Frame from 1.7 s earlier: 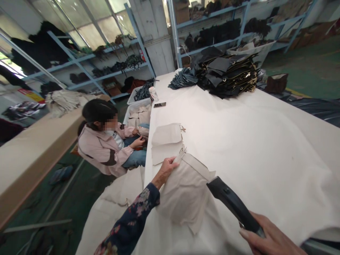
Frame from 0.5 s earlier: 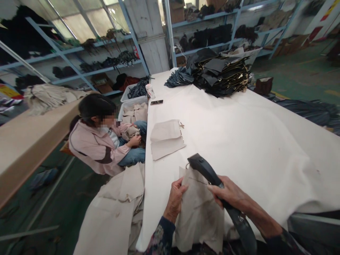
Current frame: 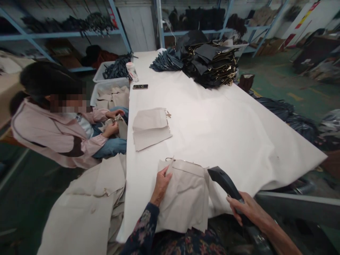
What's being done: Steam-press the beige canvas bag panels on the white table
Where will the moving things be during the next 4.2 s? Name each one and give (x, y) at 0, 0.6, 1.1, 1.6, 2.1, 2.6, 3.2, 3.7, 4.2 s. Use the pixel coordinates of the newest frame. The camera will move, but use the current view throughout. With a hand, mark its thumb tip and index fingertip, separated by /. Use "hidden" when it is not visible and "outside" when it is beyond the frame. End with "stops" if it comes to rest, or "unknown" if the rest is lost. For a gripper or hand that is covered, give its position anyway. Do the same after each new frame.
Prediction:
black handheld steamer: (232, 191) (224, 179) (215, 181) (216, 167) (213, 173) (229, 178) (236, 223) (228, 211) (232, 216)
beige canvas bag panel with metal clasp: (183, 196) (190, 189) (186, 187) (188, 186) (187, 187) (187, 186) (186, 189) (183, 189) (142, 157)
left hand: (172, 173)/(173, 163) (173, 177)/(173, 167) (173, 177)/(172, 168) (173, 177)/(172, 168) (173, 178)/(172, 168) (160, 182)/(160, 177) (162, 186)/(161, 190) (168, 182)/(169, 182) (161, 173)/(168, 164)
right hand: (225, 197)/(233, 207) (216, 177)/(221, 184) (208, 181)/(214, 190) (209, 164)/(213, 172) (206, 173)/(212, 182) (222, 180)/(228, 190) (229, 229)/(238, 247) (223, 222)/(231, 237) (227, 229)/(234, 244)

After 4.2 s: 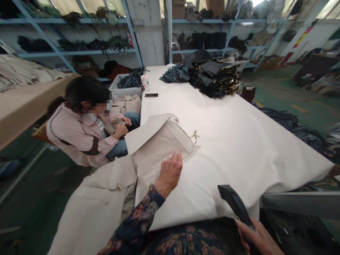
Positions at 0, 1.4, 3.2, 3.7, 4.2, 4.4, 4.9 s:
black handheld steamer: (239, 208) (221, 209) hidden hidden (222, 203) (209, 201) (193, 189)
beige canvas bag panel with metal clasp: (159, 150) (177, 175) hidden hidden hidden (184, 193) (187, 195)
left hand: (175, 164)/(181, 158) (183, 195)/(188, 186) unknown
right hand: (234, 218)/(242, 233) (214, 214)/(221, 228) unknown

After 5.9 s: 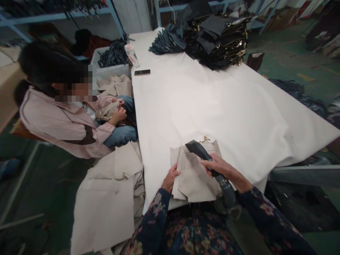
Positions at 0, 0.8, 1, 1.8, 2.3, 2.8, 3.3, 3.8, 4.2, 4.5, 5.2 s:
black handheld steamer: (207, 159) (216, 225) (217, 220) (206, 193) (205, 178) (213, 176) (240, 173) (256, 181) (253, 189) (229, 187) (224, 164)
beige canvas bag panel with metal clasp: (195, 174) (199, 173) (199, 173) (196, 174) (200, 187) (202, 189) (210, 187) (172, 130) (177, 155) stops
left hand: (182, 173)/(183, 162) (182, 176)/(184, 162) (182, 175)/(184, 163) (177, 159)/(177, 153) (189, 167)/(190, 155) (191, 167)/(192, 155) (193, 174)/(191, 178) (180, 141)/(185, 138) (191, 174)/(192, 166) (188, 176)/(190, 167) (186, 169)/(190, 165)
right hand: (200, 162)/(206, 168) (223, 252)/(217, 228) (226, 253)/(219, 221) (206, 213)/(209, 211) (197, 183)/(203, 186) (206, 184)/(212, 188) (231, 177)/(237, 186) (247, 193)/(255, 202) (247, 200)/(255, 213) (225, 196)/(232, 203) (216, 167)/(222, 174)

